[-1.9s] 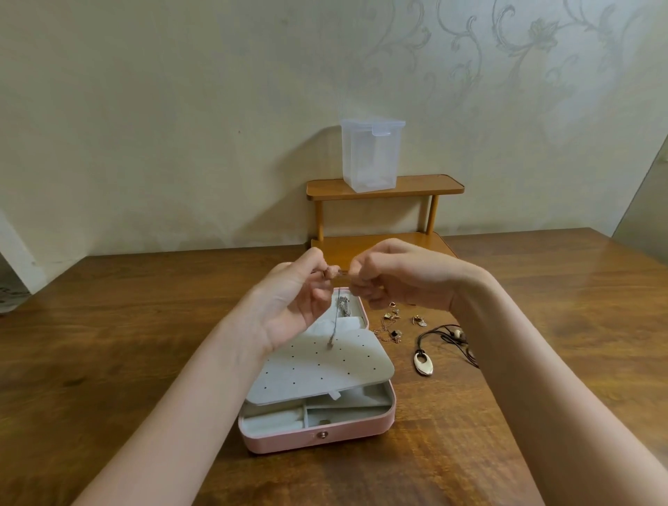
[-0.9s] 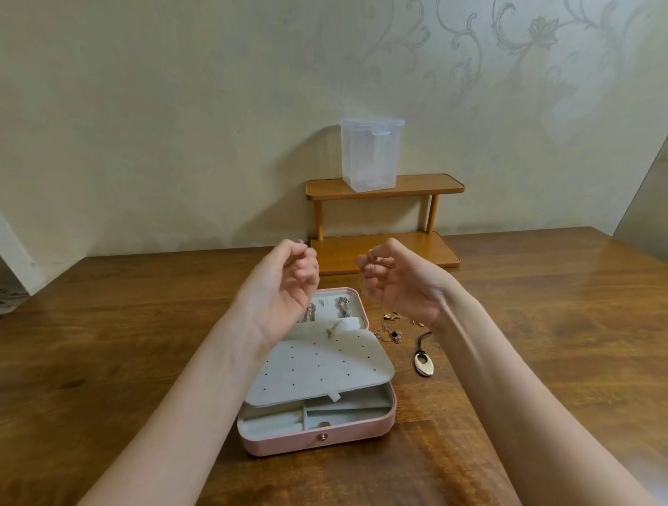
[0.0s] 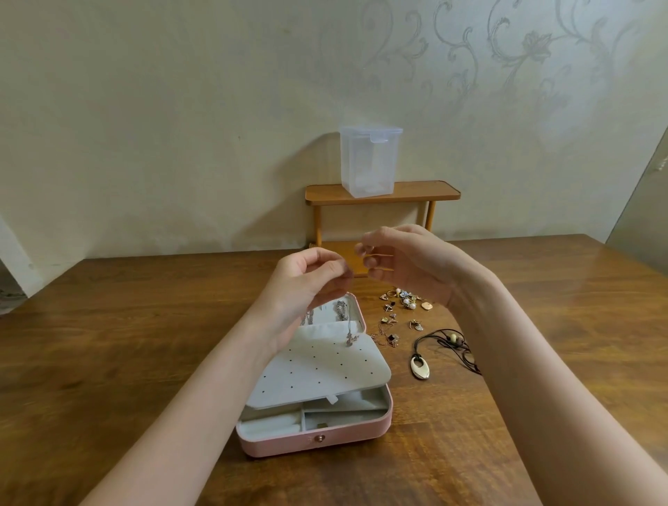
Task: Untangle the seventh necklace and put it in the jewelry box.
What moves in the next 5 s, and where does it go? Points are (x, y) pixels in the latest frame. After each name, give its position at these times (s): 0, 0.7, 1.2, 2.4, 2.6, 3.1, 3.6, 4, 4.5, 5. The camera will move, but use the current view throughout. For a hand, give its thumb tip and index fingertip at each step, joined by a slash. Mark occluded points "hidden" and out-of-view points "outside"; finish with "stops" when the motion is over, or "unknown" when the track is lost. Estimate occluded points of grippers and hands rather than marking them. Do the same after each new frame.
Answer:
thin silver pendant necklace: (349, 302) (335, 252) (333, 249) (324, 245) (313, 258) (337, 243) (302, 236) (322, 249) (347, 269) (352, 238)
left hand: (345, 264)/(351, 263) (331, 250)/(335, 252) (326, 255)/(336, 262) (330, 174)/(334, 176) (321, 209)/(341, 216) (299, 274)/(312, 274) (320, 215)/(322, 221) (291, 246)/(302, 253) (315, 296)/(314, 300) (312, 255)/(309, 263)
right hand: (354, 242)/(355, 249) (360, 238)/(362, 243) (372, 238)/(371, 245) (316, 199)/(309, 217) (319, 181)/(307, 205) (379, 199)/(375, 207) (314, 236)/(291, 252) (356, 235)/(355, 248) (347, 223)/(347, 223) (347, 186)/(346, 192)

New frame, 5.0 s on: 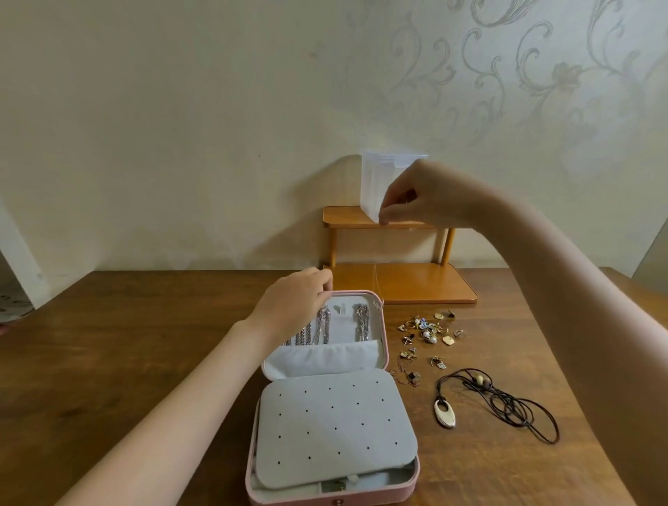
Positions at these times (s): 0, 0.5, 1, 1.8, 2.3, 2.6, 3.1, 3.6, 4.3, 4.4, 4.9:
thin silver pendant necklace: (377, 269) (349, 292) (342, 295) (346, 313) (348, 313) (348, 322) (341, 316) (345, 316) (343, 324) (340, 324) (337, 326)
left hand: (331, 282)/(327, 290) (331, 283)/(331, 288) (326, 288)/(336, 285) (341, 304)/(337, 285) (344, 302)/(337, 286) (357, 319)/(338, 285) (346, 296)/(335, 287) (345, 299)/(338, 282) (339, 332)/(354, 269) (340, 335)/(351, 270) (338, 335)/(349, 281)
right hand: (375, 214)/(373, 220) (346, 241)/(350, 247) (340, 241)/(340, 245) (369, 275)/(376, 276) (382, 283)/(390, 286) (354, 319)/(362, 319) (343, 285)/(354, 288) (382, 304)/(384, 309) (358, 314)/(351, 319) (357, 326)/(345, 330) (343, 338)/(328, 342)

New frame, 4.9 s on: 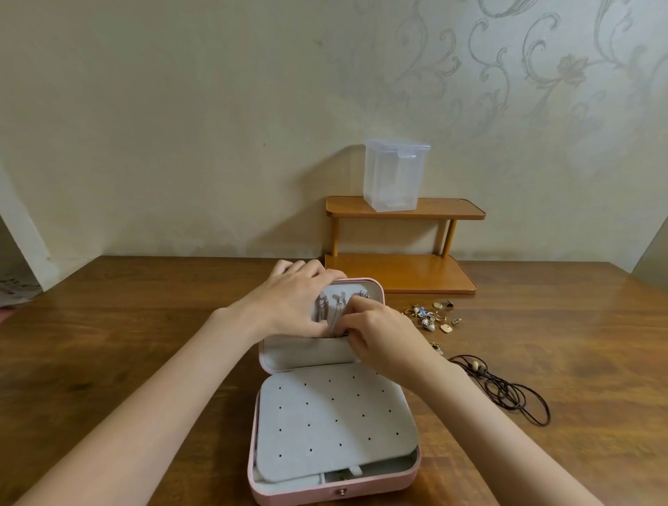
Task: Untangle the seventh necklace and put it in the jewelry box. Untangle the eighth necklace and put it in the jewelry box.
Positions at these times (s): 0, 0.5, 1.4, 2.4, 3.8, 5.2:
thin silver pendant necklace: (338, 311) (340, 312) (340, 338) stops
thin gold necklace with dark pendant: hidden hidden (402, 357) (444, 315) (392, 311) (390, 335)
pink jewelry box: (332, 394) (332, 394) (329, 406) stops
left hand: (339, 318)/(351, 267) (333, 302)/(352, 268) (338, 314)/(334, 313) (434, 292)/(439, 301) (403, 245)/(419, 257) (409, 294)/(421, 300)
right hand: (343, 321)/(329, 325) (347, 324)/(325, 317) (409, 355)/(412, 347) (446, 294)/(448, 295) (404, 289)/(389, 277) (416, 273)/(409, 281)

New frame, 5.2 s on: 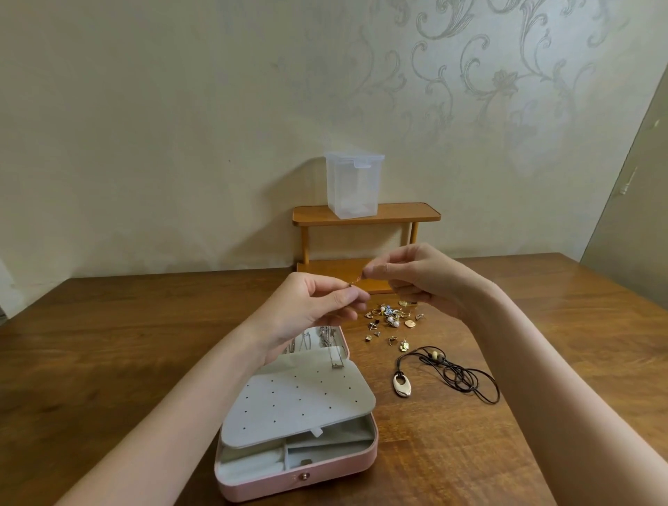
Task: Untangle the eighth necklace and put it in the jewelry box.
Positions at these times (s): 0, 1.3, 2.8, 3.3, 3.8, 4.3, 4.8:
thin gold necklace with dark pendant: (335, 329) (358, 332) (347, 356) (347, 306) (348, 305) (366, 292) (362, 280)
left hand: (359, 292)/(370, 297) (357, 291)/(360, 292) (347, 352)/(344, 352) (346, 289)/(351, 299) (332, 298)/(334, 293) (364, 294)/(368, 285) (349, 286)/(358, 300)
right hand: (366, 273)/(361, 281) (361, 295)/(357, 299) (357, 337)/(347, 338) (356, 308)/(341, 318) (370, 300)/(366, 300) (350, 268)/(355, 273) (375, 248)/(383, 276)

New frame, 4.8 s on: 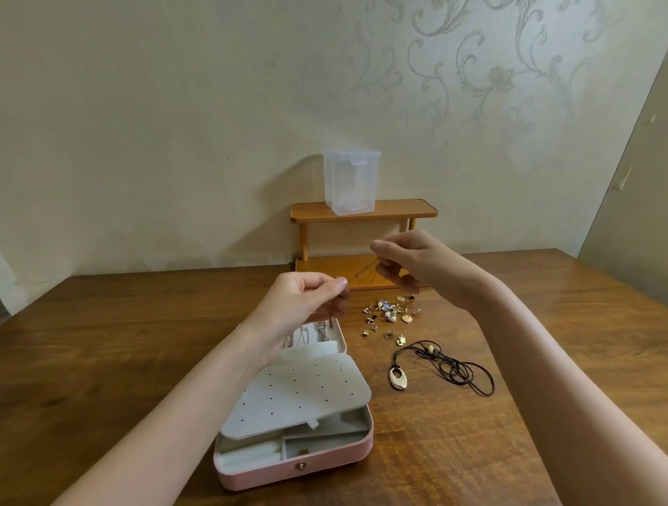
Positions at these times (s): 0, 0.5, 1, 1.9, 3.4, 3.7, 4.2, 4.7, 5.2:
thin gold necklace with dark pendant: (357, 274) (344, 281) (335, 269) (357, 270) (354, 295) (350, 301) (345, 316) (344, 328) (342, 332)
left hand: (344, 280)/(353, 294) (336, 256)/(342, 267) (338, 250)/(340, 265) (357, 289)/(370, 289) (349, 275)/(352, 277) (355, 287)/(351, 291) (348, 284)/(346, 291) (349, 271)/(344, 276) (353, 288)/(347, 291)
right hand: (369, 243)/(377, 271) (359, 286)/(360, 289) (355, 275)/(349, 280) (364, 219)/(364, 226) (348, 280)/(350, 280) (347, 290)/(348, 289) (346, 286)/(345, 285) (339, 284)/(328, 263) (345, 292)/(338, 291)

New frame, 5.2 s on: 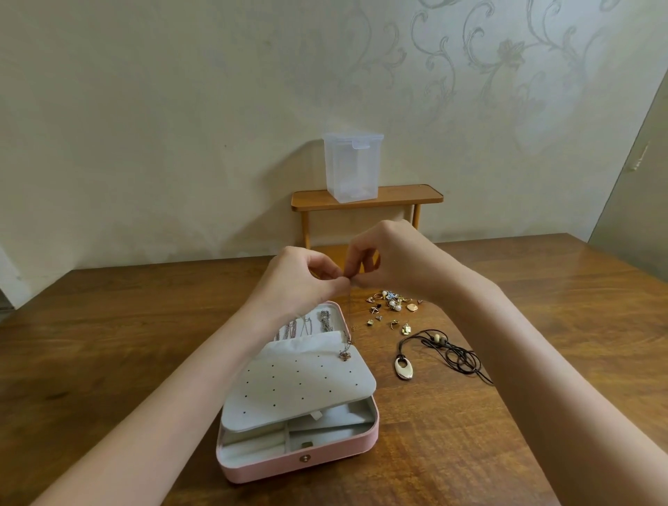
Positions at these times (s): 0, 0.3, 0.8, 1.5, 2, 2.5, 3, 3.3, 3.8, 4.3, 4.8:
thin gold necklace with dark pendant: (345, 321) (341, 321) (334, 320) (340, 320) (338, 321) (336, 320) (336, 320) (338, 320) (332, 318) stops
left hand: (357, 276)/(351, 279) (344, 278)/(344, 284) (337, 269)/(333, 269) (339, 261)/(336, 264) (334, 271)/(332, 268) (345, 272)/(335, 274) (343, 280)/(338, 279) (345, 273)/(336, 277) (338, 263)/(331, 266) (339, 259)/(332, 264) (335, 267)/(331, 271)
right hand: (348, 280)/(341, 280) (338, 275)/(330, 274) (330, 261)/(325, 247) (333, 262)/(340, 239) (337, 271)/(342, 243) (333, 270)/(342, 244) (331, 279)/(339, 254) (335, 277)/(340, 251) (331, 268)/(337, 241) (330, 261)/(339, 233) (327, 269)/(337, 251)

